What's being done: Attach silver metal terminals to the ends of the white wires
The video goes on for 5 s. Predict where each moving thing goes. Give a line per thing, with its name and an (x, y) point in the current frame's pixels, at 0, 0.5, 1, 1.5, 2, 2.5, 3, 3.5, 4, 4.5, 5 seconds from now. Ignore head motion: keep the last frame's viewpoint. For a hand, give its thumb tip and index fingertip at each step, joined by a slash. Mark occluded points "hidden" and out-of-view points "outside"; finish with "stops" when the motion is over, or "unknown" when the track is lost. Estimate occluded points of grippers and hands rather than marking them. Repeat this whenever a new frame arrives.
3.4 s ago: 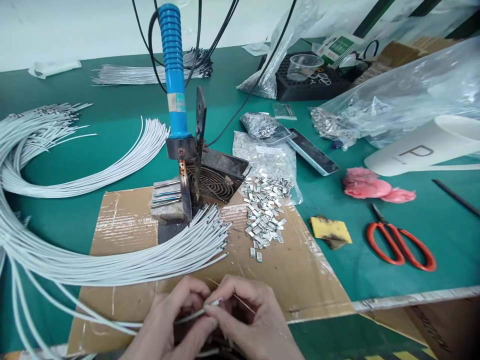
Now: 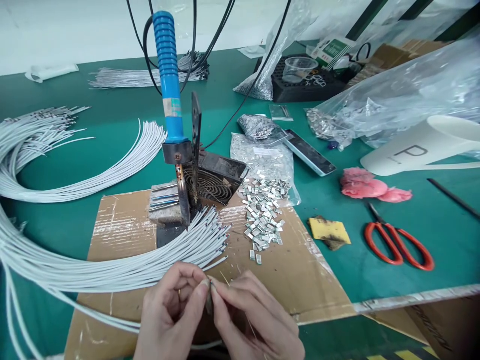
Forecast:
white wire: (113, 322) (112, 318) (112, 315) (107, 325) (102, 329) (104, 324) (105, 323) (107, 321) (108, 318) (109, 318) (112, 315)
silver metal terminal: (259, 259) (259, 259) (259, 259) (244, 265) (227, 271) (209, 277) (208, 277) (212, 274) (210, 277) (215, 274) (211, 277)
thin solder wire: (258, 306) (257, 307) (277, 308) (295, 309) (312, 309) (259, 301) stops
left hand: (216, 278)/(208, 288) (210, 281)/(206, 293) (219, 275)/(203, 291) (209, 282)/(196, 289) (204, 274)/(192, 281) (206, 275)/(194, 286) (207, 274)/(195, 286) (206, 277)/(196, 284) (204, 275)/(195, 286) (208, 280)/(197, 286) (210, 282)/(199, 289)
right hand: (217, 289)/(207, 287) (214, 283)/(207, 295) (217, 281)/(208, 286) (251, 258)/(252, 279) (252, 262)/(257, 269) (211, 278)/(207, 283) (210, 279)/(206, 286) (215, 268)/(213, 278) (211, 278)/(205, 274) (220, 271)/(213, 272) (214, 270)/(210, 279)

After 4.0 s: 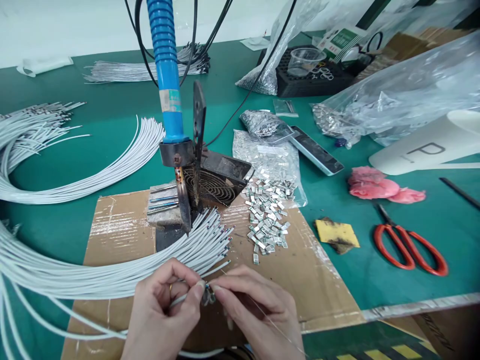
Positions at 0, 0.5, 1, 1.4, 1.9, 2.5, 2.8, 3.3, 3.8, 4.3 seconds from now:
white wire: (101, 335) (102, 336) (105, 333) (105, 332) (106, 329) (94, 326) (91, 323) (89, 316) stops
silver metal terminal: (211, 288) (218, 285) (214, 288) (214, 288) (214, 282) (198, 252) (192, 243) (189, 235) stops
thin solder wire: (266, 315) (272, 314) (268, 313) (269, 313) (265, 307) (244, 296) (235, 289) (234, 277) stops
left hand: (205, 283)/(196, 294) (209, 289)/(198, 295) (212, 291)/(200, 299) (212, 290)/(201, 298) (212, 287)/(201, 293) (192, 257)/(186, 267) (188, 251)/(183, 259) (185, 241)/(181, 249) (182, 235)/(182, 245) (180, 235)/(181, 246)
right hand: (213, 287)/(206, 284) (222, 280)/(215, 282) (216, 279)/(212, 290) (216, 279)/(212, 288) (219, 272)/(211, 279) (224, 258)/(226, 280) (214, 259)/(216, 279) (210, 247)/(212, 265) stops

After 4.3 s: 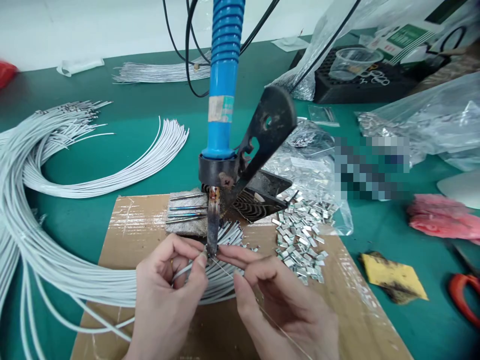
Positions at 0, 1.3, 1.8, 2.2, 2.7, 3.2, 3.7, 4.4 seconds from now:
white wire: (101, 330) (98, 334) (96, 335) (93, 338) (92, 341) (96, 345) (98, 341) (98, 338)
left hand: (200, 252)/(201, 265) (200, 254)/(201, 266) (200, 255)/(201, 268) (204, 259)/(201, 270) (209, 261)/(203, 271) (208, 261)/(203, 269) (205, 259)/(204, 271) (205, 257)/(206, 270)
right hand: (236, 271)/(240, 295) (230, 273)/(234, 292) (229, 272)/(233, 290) (229, 273)/(232, 292) (228, 273)/(231, 290) (229, 271)/(232, 291) (227, 272)/(230, 291) (226, 271)/(229, 287)

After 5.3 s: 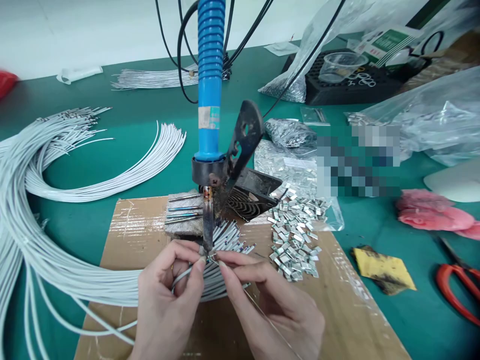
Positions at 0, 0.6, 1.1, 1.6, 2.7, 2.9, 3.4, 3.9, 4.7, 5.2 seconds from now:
white wire: (103, 333) outside outside stops
white wire: hidden hidden (101, 310) (115, 343) (114, 335) (114, 333) (109, 352) (110, 352) (116, 350) (118, 338)
silver metal terminal: (212, 258) outside (247, 325) stops
thin solder wire: (264, 315) (367, 306) outside (352, 358) (344, 340) (342, 336) (286, 351) (288, 355) (281, 344) (284, 341)
left hand: (200, 257)/(200, 267) (223, 343)/outside (177, 312)/(189, 312) (245, 336)/(234, 351) unknown
right hand: (223, 269)/(224, 284) (420, 302)/(337, 277) (312, 289)/(296, 290) (284, 286)/(287, 295) (301, 308)/(301, 332) (294, 298)/(288, 305) (235, 317)/(227, 312) (235, 320)/(228, 319) (242, 327)/(234, 344) (235, 316)/(235, 329)

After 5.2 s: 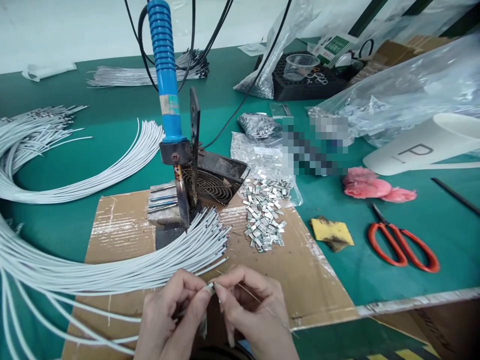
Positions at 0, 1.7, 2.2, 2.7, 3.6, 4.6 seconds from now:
white wire: (105, 314) (105, 331) (103, 323) (104, 331) (103, 334) (101, 329)
silver metal terminal: hidden hidden hidden hidden (243, 262) (206, 279)
thin solder wire: (251, 294) (270, 311) (251, 317) hidden hidden (257, 302)
right hand: (211, 280)/(214, 295) (219, 295)/(217, 316) (212, 282)/(202, 285) (244, 256)/(237, 259) (253, 253)/(253, 255) (212, 280)/(205, 277)

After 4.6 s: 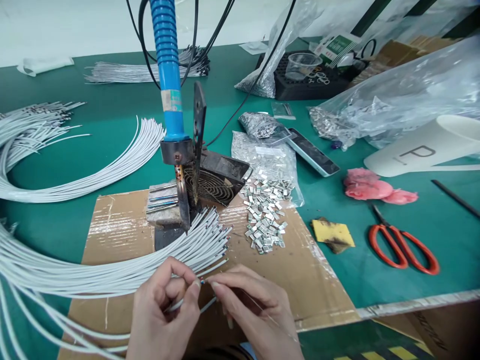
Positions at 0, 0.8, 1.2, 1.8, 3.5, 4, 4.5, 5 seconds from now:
white wire: (97, 336) (98, 335) (97, 335) (102, 334) (101, 319) (94, 316) (91, 308) (91, 309)
silver metal terminal: (206, 282) (208, 287) (208, 287) (213, 285) (200, 252) (191, 241) (190, 235) (190, 235)
thin solder wire: (259, 307) (261, 312) (261, 314) (264, 304) (237, 301) (230, 284) (231, 274) (233, 273)
left hand: (206, 277)/(193, 293) (208, 281)/(194, 298) (207, 283)/(194, 298) (210, 287)/(199, 298) (193, 258)/(190, 268) (186, 245)/(183, 255) (185, 237)/(182, 245) (180, 236)/(181, 245)
right hand: (213, 284)/(206, 280) (213, 288)/(203, 288) (213, 290)/(206, 290) (216, 277)/(213, 280) (220, 269)/(221, 285) (210, 255)/(210, 271) (208, 247)/(209, 261) (208, 245)/(209, 259)

